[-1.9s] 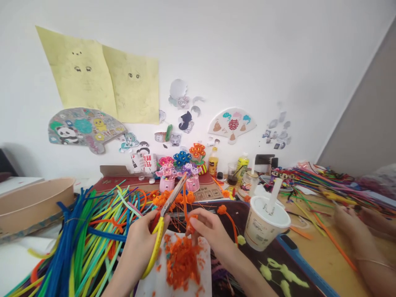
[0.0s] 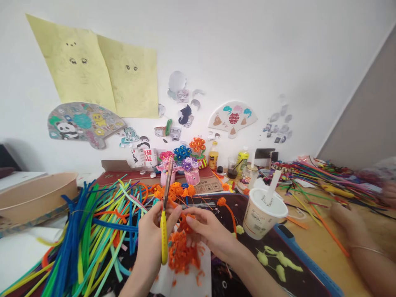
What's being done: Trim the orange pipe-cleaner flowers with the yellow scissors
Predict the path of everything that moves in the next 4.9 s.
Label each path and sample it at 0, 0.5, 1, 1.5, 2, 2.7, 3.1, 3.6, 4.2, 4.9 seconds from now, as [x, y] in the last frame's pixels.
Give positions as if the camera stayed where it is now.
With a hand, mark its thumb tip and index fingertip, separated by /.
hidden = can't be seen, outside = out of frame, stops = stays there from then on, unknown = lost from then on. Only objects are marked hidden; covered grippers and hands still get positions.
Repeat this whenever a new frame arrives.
yellow-handled scissors: [164, 210] [167, 209] [148, 208] [152, 206] [165, 208] [150, 204] [152, 205] [150, 205] [143, 208] [150, 203]
left hand: [188, 210]/[176, 216] [186, 212]/[174, 212] [170, 199]/[165, 214] [174, 200]/[167, 210] [187, 209]/[176, 212] [166, 198]/[163, 213] [167, 201]/[171, 211] [167, 202]/[168, 215] [161, 198]/[168, 201] [160, 195]/[167, 204]
right hand: [185, 219]/[180, 217] [186, 223]/[179, 216] [191, 231]/[180, 215] [194, 221]/[181, 216] [183, 230]/[185, 227] [192, 218]/[191, 222] [194, 223]/[193, 228] [193, 226]/[193, 231] [190, 223]/[191, 219] [187, 231]/[185, 215]

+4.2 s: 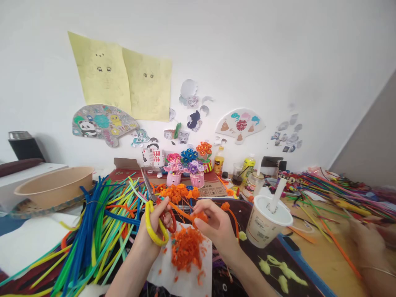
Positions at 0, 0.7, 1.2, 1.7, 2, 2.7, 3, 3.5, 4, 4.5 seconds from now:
yellow-handled scissors: [152, 203] [159, 198] [191, 214] [192, 214] [192, 214] [192, 217] stops
orange pipe-cleaner flower: [194, 219] [191, 214] [214, 201] [214, 201] [213, 202] [215, 204] stops
left hand: [169, 196]/[174, 199] [169, 191]/[174, 201] [201, 227]/[192, 225] [199, 220]/[194, 225] [196, 219]/[193, 227] [196, 222]/[191, 228] [197, 225]/[193, 228] [200, 226]/[195, 227] [199, 226]/[192, 233] [194, 227]/[189, 232]
right hand: [195, 219]/[196, 216] [192, 226]/[191, 212] [204, 208]/[212, 199] [203, 208]/[209, 200] [202, 209]/[208, 199] [217, 198]/[213, 201] [218, 199]/[216, 202] [218, 199]/[216, 203] [219, 198]/[216, 201] [222, 197]/[217, 203]

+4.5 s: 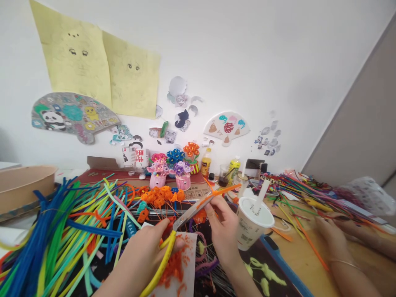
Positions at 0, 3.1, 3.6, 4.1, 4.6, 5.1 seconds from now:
yellow-handled scissors: [176, 227] [168, 226] [160, 237] [165, 245] [165, 244] [158, 232]
orange pipe-cleaner flower: [202, 210] [193, 216] [194, 217] [193, 220] [193, 222] [186, 215]
left hand: [176, 237]/[170, 243] [170, 236]/[166, 235] [164, 245]/[159, 235] [169, 254]/[162, 262] [168, 253]/[162, 259] [160, 245]/[150, 258]
right hand: [207, 202]/[201, 209] [195, 208]/[193, 215] [196, 214]/[194, 217] [194, 216]/[190, 214] [194, 216]/[191, 217] [188, 211]/[186, 215]

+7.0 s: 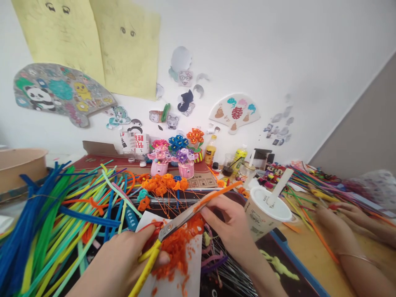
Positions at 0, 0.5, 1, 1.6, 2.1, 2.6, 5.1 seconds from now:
yellow-handled scissors: [162, 235] [164, 237] [165, 238] [167, 239] [166, 239] [166, 239] [163, 245]
orange pipe-cleaner flower: [197, 214] [195, 213] [195, 209] [197, 209] [196, 209] [195, 210] [187, 219]
right hand: [202, 208]/[200, 218] [199, 209]/[194, 219] [195, 212]/[191, 224] [201, 212]/[200, 221] [198, 213]/[198, 223] [196, 215]/[194, 226] [194, 217]/[191, 228]

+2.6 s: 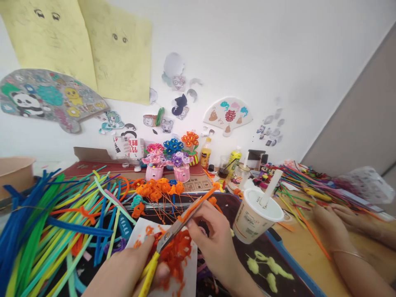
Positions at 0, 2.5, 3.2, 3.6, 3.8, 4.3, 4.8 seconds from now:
yellow-handled scissors: [160, 247] [158, 253] [159, 252] [160, 252] [159, 251] [159, 252] [159, 255]
orange pipe-cleaner flower: [189, 215] [181, 225] [181, 226] [183, 227] [183, 224] [184, 226] [185, 229]
left hand: [162, 264]/[162, 264] [156, 260]/[156, 254] unknown
right hand: [190, 220]/[188, 232] [188, 223]/[186, 234] [183, 229]/[184, 243] [187, 227]/[183, 235] [190, 224]/[187, 227] [189, 226]/[189, 235] [190, 233]/[187, 237]

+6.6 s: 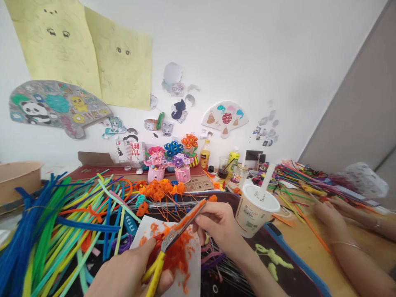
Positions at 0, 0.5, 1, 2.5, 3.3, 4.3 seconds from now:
yellow-handled scissors: hidden [166, 247] [166, 248] [156, 237] [165, 244] hidden
right hand: [191, 216]/[190, 230] [191, 220]/[192, 234] [193, 220]/[192, 232] [197, 210]/[194, 224] [192, 218]/[191, 231] [194, 217]/[193, 228]

